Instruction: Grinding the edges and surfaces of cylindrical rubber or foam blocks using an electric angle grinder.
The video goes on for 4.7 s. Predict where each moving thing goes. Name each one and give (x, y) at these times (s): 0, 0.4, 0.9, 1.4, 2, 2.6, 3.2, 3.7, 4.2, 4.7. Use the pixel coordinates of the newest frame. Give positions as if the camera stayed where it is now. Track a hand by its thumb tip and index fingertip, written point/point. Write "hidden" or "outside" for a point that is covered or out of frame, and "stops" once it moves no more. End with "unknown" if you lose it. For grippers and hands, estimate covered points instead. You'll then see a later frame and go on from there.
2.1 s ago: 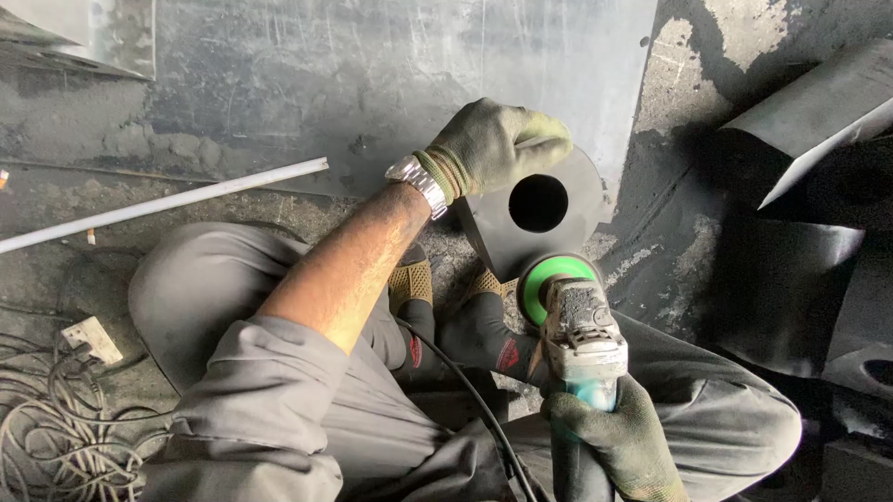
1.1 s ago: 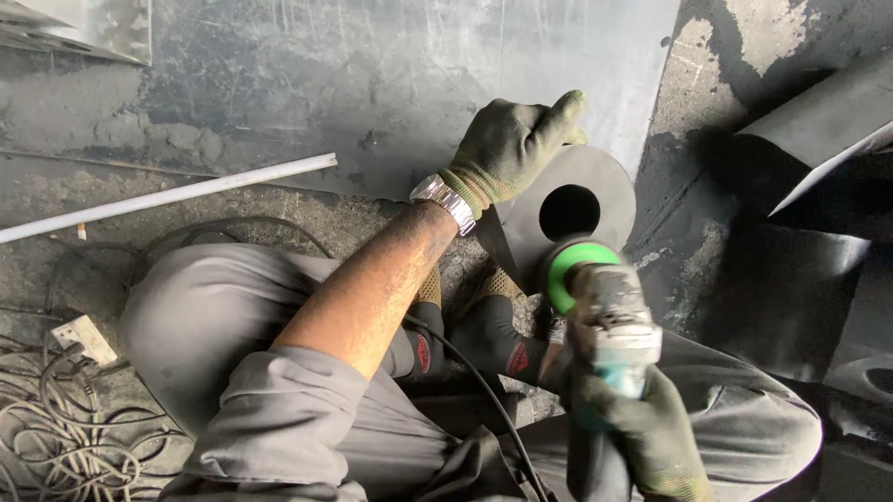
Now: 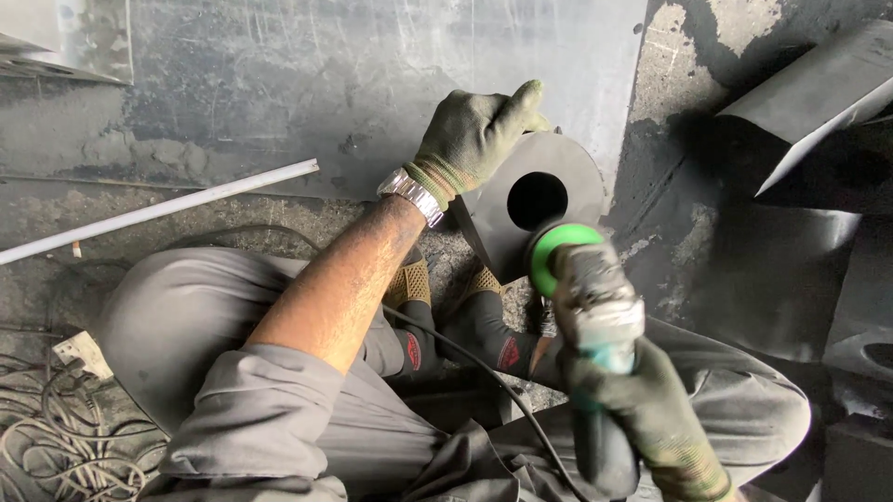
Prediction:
angle grinder with green disc: (601, 342) (623, 341) (593, 359) (578, 372) (532, 354) (551, 324) (609, 321) (668, 296) (584, 381) (616, 348)
left hand: (534, 92)/(538, 131) (535, 91)/(538, 129) (534, 93)/(537, 127) (531, 90)/(534, 125) (523, 87)/(529, 131) (515, 86)/(526, 132) (517, 90)/(523, 134) (496, 107)/(483, 101) (502, 190)/(518, 73) (506, 200)/(544, 85)
right hand: (584, 383)/(581, 345) (604, 371)/(601, 344) (572, 395)/(572, 360) (554, 408)/(558, 369) (511, 389)/(509, 356) (532, 359)/(534, 329) (587, 351)/(580, 329) (646, 320)/(638, 295) (557, 410)/(559, 368) (596, 371)/(589, 353)

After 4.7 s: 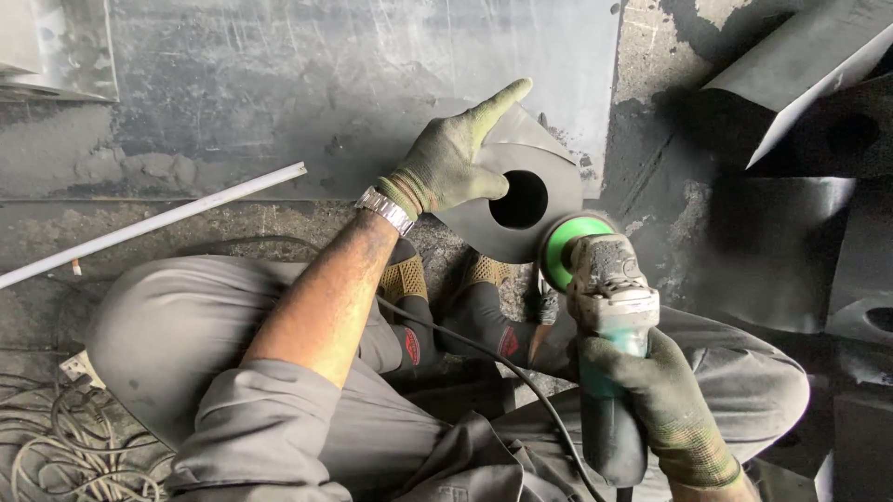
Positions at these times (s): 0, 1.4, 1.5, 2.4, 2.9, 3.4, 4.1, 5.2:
angle grinder with green disc: (615, 328) (534, 351) (457, 401) (576, 375) (564, 343) (550, 349) (575, 342) (598, 362)
dark gray rubber block with center hole: (516, 199) (446, 223) (389, 248) (520, 201) (513, 205) (513, 208) stops
left hand: (498, 188)/(529, 72) (431, 212)/(437, 108) (371, 240)/(366, 135) (514, 179)/(530, 104) (511, 139)/(516, 123) (506, 131)/(505, 127) (502, 126)/(499, 144) (495, 126)/(497, 129)
right hand: (596, 352)/(589, 335) (521, 389)/(506, 337) (458, 444)/(440, 369) (549, 399)/(550, 373) (541, 362)/(541, 346) (527, 368)/(526, 350) (548, 362)/(544, 348) (566, 381)/(564, 369)

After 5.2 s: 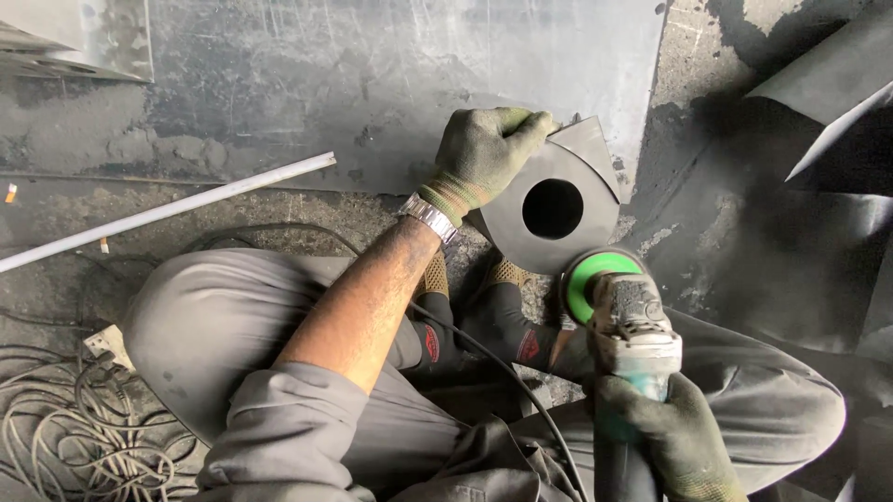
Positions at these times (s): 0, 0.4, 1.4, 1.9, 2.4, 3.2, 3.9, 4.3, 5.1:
angle grinder with green disc: (638, 371) (631, 377) (640, 322) (616, 338) (598, 375) (719, 334) (680, 370) (670, 381) (667, 362)
dark gray rubber block with center hole: (551, 208) (552, 208) (549, 204) (551, 204) (549, 202) (550, 200) (565, 172) (574, 197) (563, 182)
left hand: (546, 119)/(545, 122) (543, 118)/(541, 127) (544, 114)/(542, 125) (543, 110)/(546, 117) (543, 113)/(543, 120) (544, 109)/(543, 120) (544, 141)/(597, 44) (580, 180)/(679, 147) (636, 184)/(590, 202)
right hand: (603, 389)/(599, 375) (600, 400)/(600, 377) (609, 352)/(603, 336) (595, 362)/(590, 337) (576, 393)/(575, 354) (698, 349)/(680, 325) (670, 395)/(651, 365) (662, 400)/(634, 375) (680, 399)/(636, 365)

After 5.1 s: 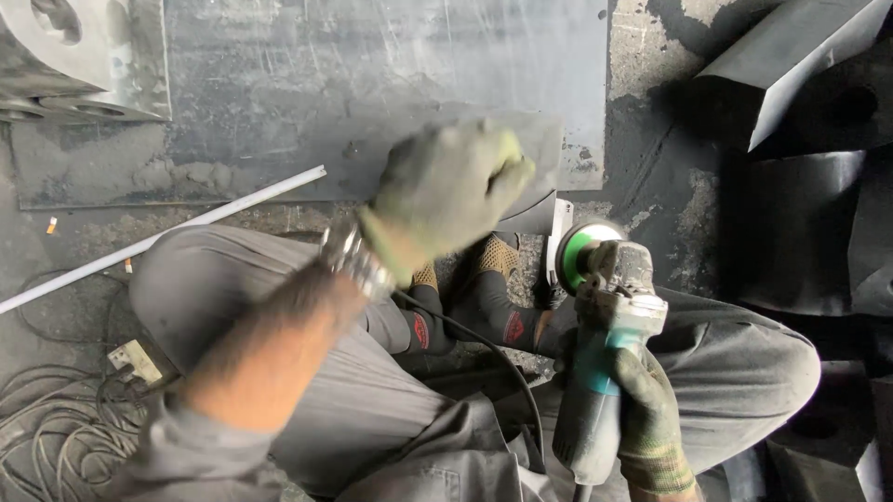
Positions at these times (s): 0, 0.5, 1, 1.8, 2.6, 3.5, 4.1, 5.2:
angle grinder with green disc: (615, 330) (587, 312) (580, 317) (583, 319) (598, 323) (580, 293) (587, 302) (576, 319)
left hand: (533, 160)/(507, 182) (566, 361)/(553, 356) (547, 375)/(559, 360) (558, 374)/(562, 358) (566, 389)/(578, 373) (551, 338)/(560, 334) (563, 348)/(565, 347) (543, 379)/(556, 367)
right hand: (626, 360)/(593, 339) (582, 330)/(565, 309) (575, 335)/(567, 313) (577, 339)/(570, 313) (585, 347)/(578, 317) (576, 320)/(561, 301) (586, 328)/(570, 306) (567, 337)/(557, 313)

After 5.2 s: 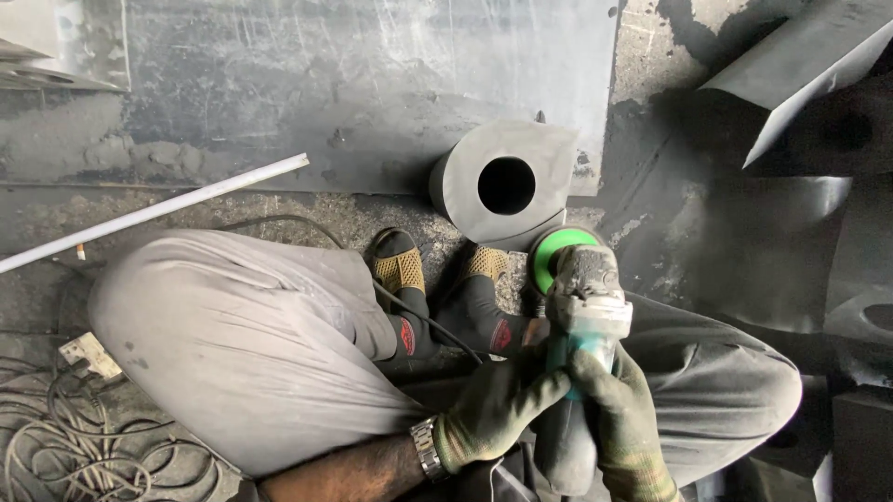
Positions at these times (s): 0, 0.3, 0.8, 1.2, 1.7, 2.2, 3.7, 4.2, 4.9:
angle grinder with green disc: (587, 335) (575, 320) (606, 313) (587, 325) (590, 305) (586, 329) (558, 332) (632, 360) (584, 331)
left hand: (550, 395)/(562, 382) (536, 384)/(551, 363) (574, 374)/(584, 362) (562, 387)/(570, 379) (563, 351)/(562, 354) (556, 384)/(562, 373) (524, 381)/(532, 366) (596, 424)/(589, 388) (553, 410)/(570, 389)
right hand: (580, 355)/(566, 325) (566, 346)/(557, 316) (604, 339)/(586, 315) (586, 350)/(571, 322) (589, 333)/(569, 310) (576, 354)/(563, 325) (557, 356)/(549, 328) (639, 383)/(619, 351) (577, 347)/(566, 324)

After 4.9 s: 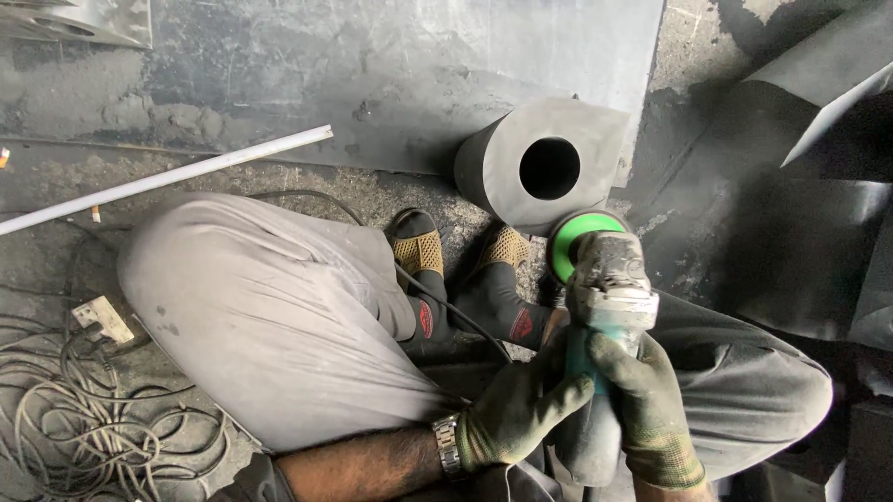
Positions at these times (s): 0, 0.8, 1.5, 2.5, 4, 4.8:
angle grinder with green disc: (608, 328) (613, 324) (600, 321) (629, 325) (621, 335) (552, 280)
left hand: (571, 406)/(589, 386) (569, 402)/(588, 379) (565, 397)/(583, 384) (593, 392)/(601, 369) (581, 403)/(595, 381) (532, 361)/(543, 339)
right hand: (604, 343)/(589, 319) (605, 340)/(588, 319) (592, 342)/(578, 321) (619, 342)/(601, 319) (607, 350)/(593, 329) (549, 308)/(539, 291)

